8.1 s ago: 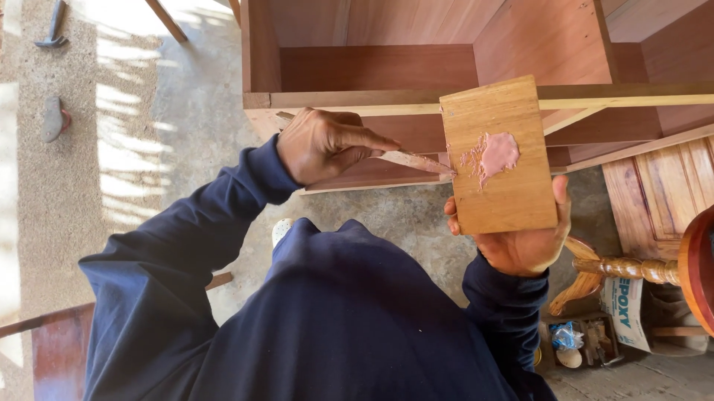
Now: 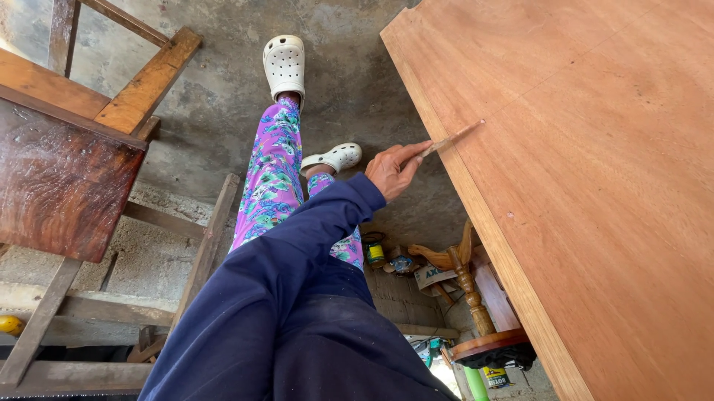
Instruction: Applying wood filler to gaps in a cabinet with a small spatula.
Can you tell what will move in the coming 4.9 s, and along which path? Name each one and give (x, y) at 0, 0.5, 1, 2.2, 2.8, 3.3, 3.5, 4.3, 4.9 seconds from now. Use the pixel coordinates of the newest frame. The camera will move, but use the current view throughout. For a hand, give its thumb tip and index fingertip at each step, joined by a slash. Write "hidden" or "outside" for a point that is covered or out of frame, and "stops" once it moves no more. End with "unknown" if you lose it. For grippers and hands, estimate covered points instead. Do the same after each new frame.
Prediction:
wooden stick spatula: (440, 145) (404, 145) (367, 160) outside outside outside outside outside outside
left hand: (419, 161)/(429, 143) (391, 155)/(400, 139) (356, 173)/(362, 163) outside outside outside outside outside outside

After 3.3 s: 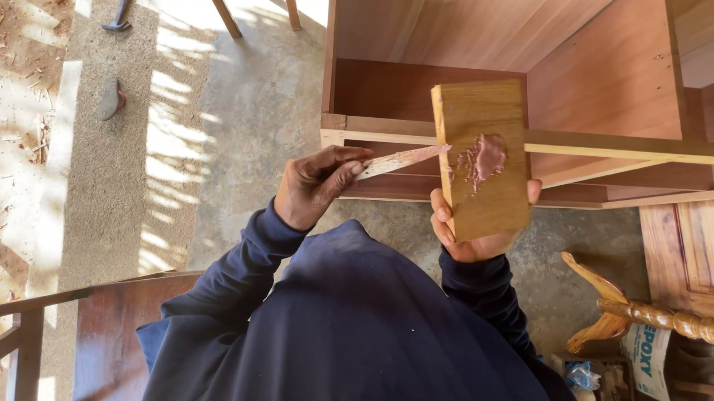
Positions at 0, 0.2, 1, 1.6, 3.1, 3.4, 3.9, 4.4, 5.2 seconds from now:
wooden stick spatula: (374, 167) (373, 181) (371, 187) (361, 175) (527, 153) (513, 150) (530, 149) (511, 158) (505, 163)
small wooden board with pink filler: (482, 159) (462, 170) (481, 193) (482, 196) (616, 130) (630, 129) (662, 143) (635, 143) (622, 138)
left hand: (358, 167)/(368, 152) (354, 177)/(357, 177) (358, 194)/(347, 180) (358, 192)/(355, 163) (520, 160)/(539, 143) (509, 155)/(527, 141) (517, 157)/(527, 133) (502, 161)/(509, 147) (497, 162)/(503, 153)
right hand: (545, 187)/(482, 145) (521, 194)/(455, 170) (540, 232)/(477, 191) (533, 239)/(478, 200) (668, 149)/(617, 133) (683, 148)/(638, 125) outside/(650, 145) outside/(625, 138) (708, 143)/(625, 145)

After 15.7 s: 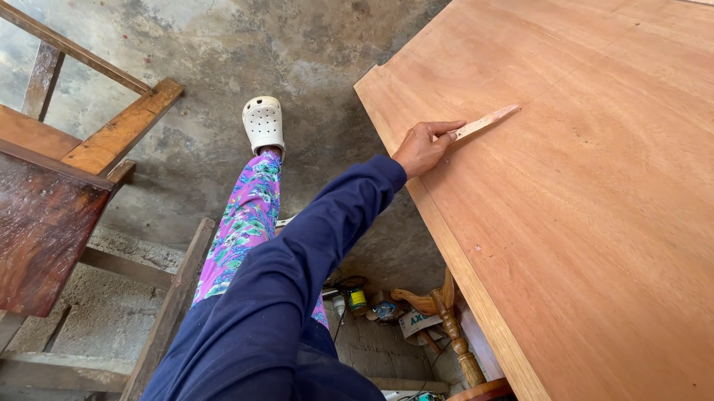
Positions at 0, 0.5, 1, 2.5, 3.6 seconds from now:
wooden stick spatula: (466, 130) (425, 136) (363, 186) outside outside
left hand: (453, 134)/(464, 125) (419, 151)/(424, 138) (346, 218)/(354, 184) outside outside

